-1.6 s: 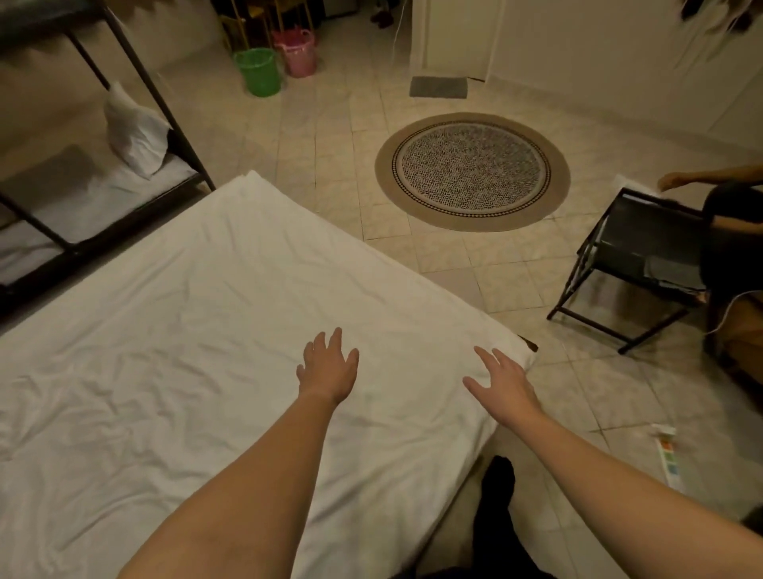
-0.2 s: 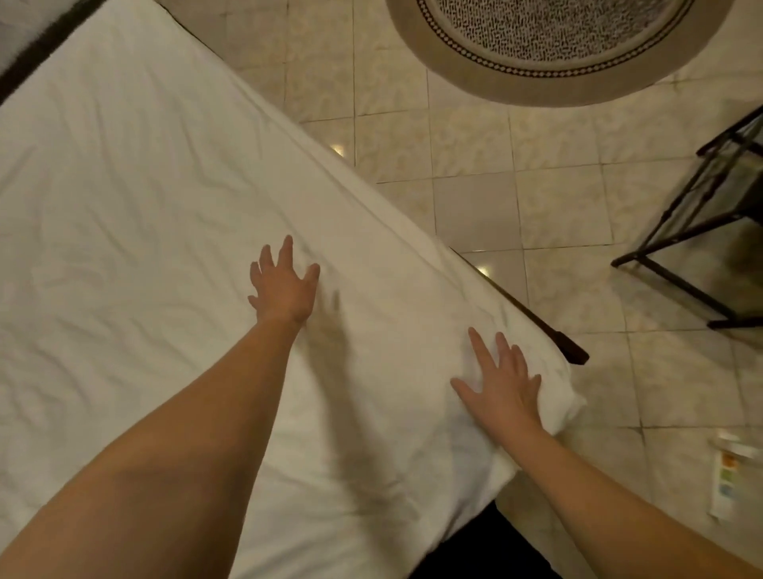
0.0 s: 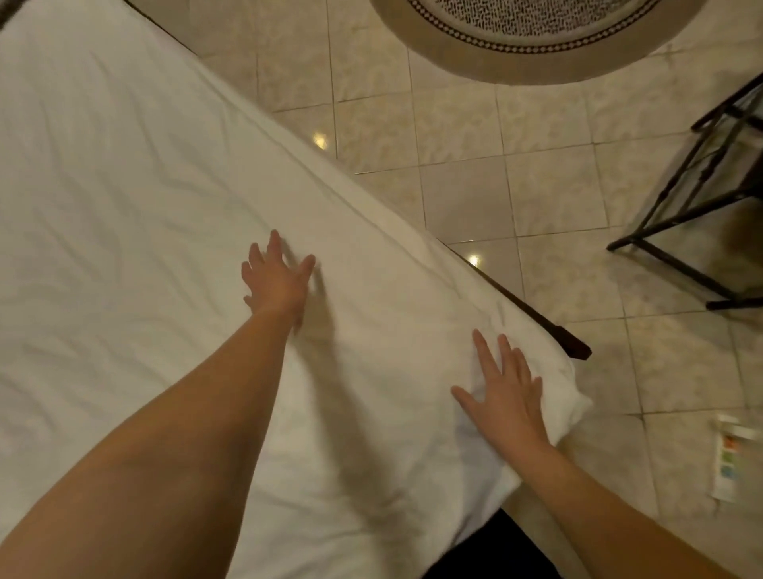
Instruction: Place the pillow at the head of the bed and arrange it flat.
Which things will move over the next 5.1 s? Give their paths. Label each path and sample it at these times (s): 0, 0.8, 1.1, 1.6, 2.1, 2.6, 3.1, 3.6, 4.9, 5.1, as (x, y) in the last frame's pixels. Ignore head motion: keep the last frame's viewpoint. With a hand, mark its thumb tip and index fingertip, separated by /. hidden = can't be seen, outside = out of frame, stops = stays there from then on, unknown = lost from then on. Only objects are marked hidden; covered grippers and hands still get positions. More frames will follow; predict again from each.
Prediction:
white quilt: (167, 263) (199, 272) (146, 320) outside outside outside outside outside outside outside
left hand: (311, 254)/(271, 234) (276, 242)/(284, 262) (216, 255)/(227, 278) outside/(11, 442) outside outside outside outside outside outside
right hand: (454, 382)/(486, 331) (459, 385)/(459, 353) (439, 401)/(433, 372) (341, 568)/(315, 540) outside outside outside outside outside outside

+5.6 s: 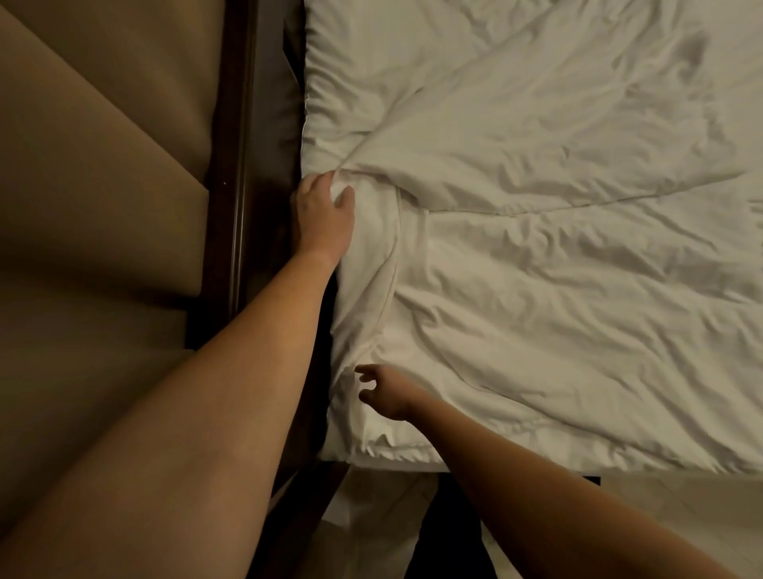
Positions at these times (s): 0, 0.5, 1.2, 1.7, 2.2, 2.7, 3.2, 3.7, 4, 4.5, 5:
white quilt: (536, 233) (552, 194) stops
white pillow: (358, 78) (358, 78) (358, 78) (387, 55) (331, 29) outside (419, 58) (663, 86) outside outside outside
left hand: (347, 189)/(333, 178) (330, 170)/(324, 167) (380, 137)/(323, 100) (350, 72)/(344, 83) outside unknown
right hand: (365, 393)/(361, 365) (424, 262)/(426, 239) (407, 174)/(419, 155) (401, 125)/(421, 123) (427, 124)/(433, 108) outside outside outside outside outside outside

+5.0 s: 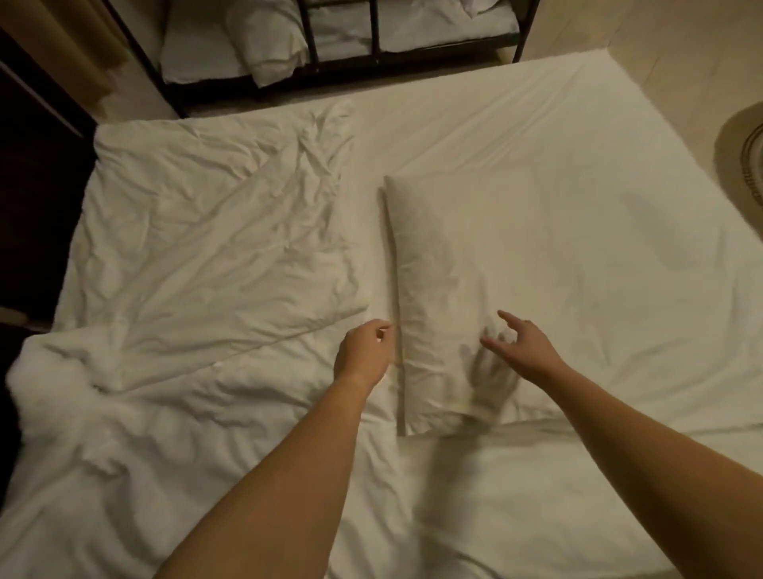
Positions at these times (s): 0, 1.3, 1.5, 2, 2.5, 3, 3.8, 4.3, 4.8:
white quilt: (215, 334) (215, 334) (233, 381) (228, 379) (225, 358) (225, 358) (225, 358) (209, 360) (225, 362)
left hand: (389, 328)/(393, 329) outside outside outside outside outside outside/(7, 569) outside (38, 555)/(35, 528)
right hand: (480, 339)/(499, 315) outside/(335, 563) outside outside outside/(332, 567) (210, 563)/(221, 517) (16, 457)/(31, 459) (10, 434)/(16, 416) (146, 384)/(154, 374)

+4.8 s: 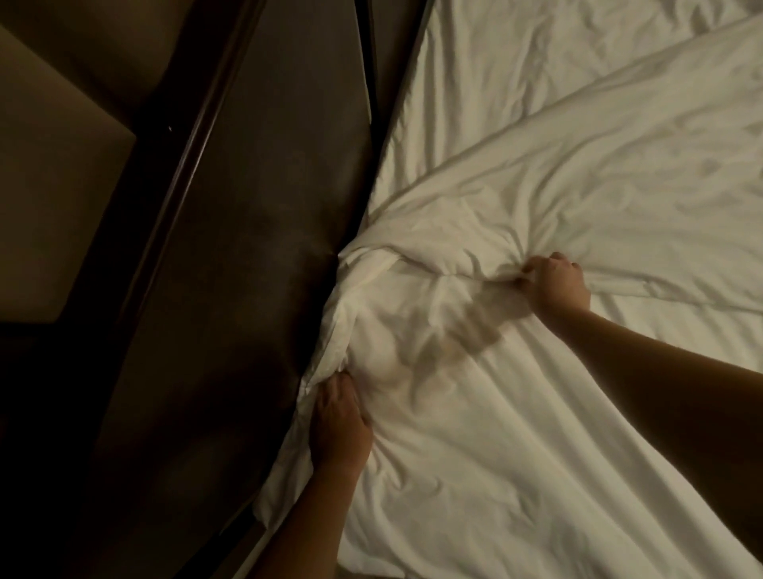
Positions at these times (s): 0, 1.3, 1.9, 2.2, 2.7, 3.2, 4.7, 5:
white quilt: (560, 286) (594, 274) stops
left hand: (358, 420)/(348, 385) (352, 473)/(335, 434) (336, 486)/(296, 454) (356, 513)/(337, 478) (451, 557)/(418, 470) outside/(625, 485) unknown
right hand: (520, 283)/(524, 273) (427, 389)/(426, 338) (479, 465)/(480, 412) (540, 486)/(548, 444) outside outside unknown

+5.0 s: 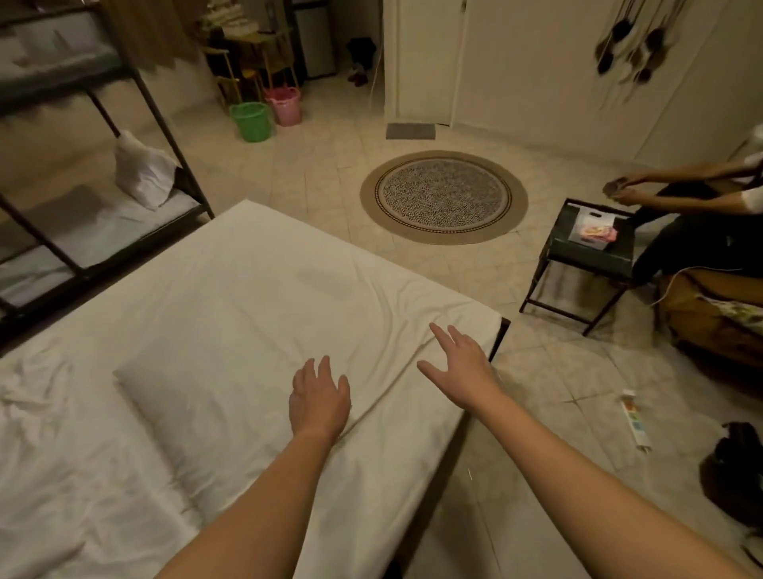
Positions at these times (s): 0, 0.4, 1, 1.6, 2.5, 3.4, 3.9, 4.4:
left hand: (340, 376)/(324, 358) (398, 312)/(379, 303) (431, 240)/(409, 238) (435, 199)/(415, 203) (434, 147)/(417, 152) (351, 92)/(337, 97) (299, 92)/(287, 98) (232, 97)/(220, 102)
right hand: (420, 360)/(436, 323) (480, 287)/(485, 261) (491, 216)/(490, 197) (475, 177)/(467, 167) (456, 127)/(446, 122) (372, 79)/(364, 77) (315, 81)/(305, 79) (243, 78)/(234, 77)

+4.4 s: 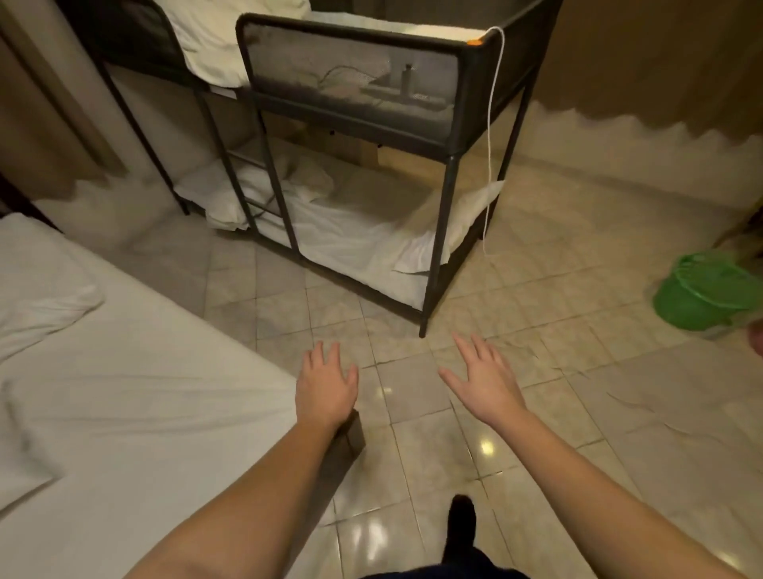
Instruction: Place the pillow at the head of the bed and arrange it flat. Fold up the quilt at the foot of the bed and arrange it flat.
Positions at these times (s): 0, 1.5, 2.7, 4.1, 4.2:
left hand: (352, 363)/(335, 343) (221, 170)/(200, 176) (34, 201)/(12, 213) outside outside
right hand: (443, 363)/(459, 331) (260, 147)/(254, 139) (63, 159)/(48, 154) outside outside

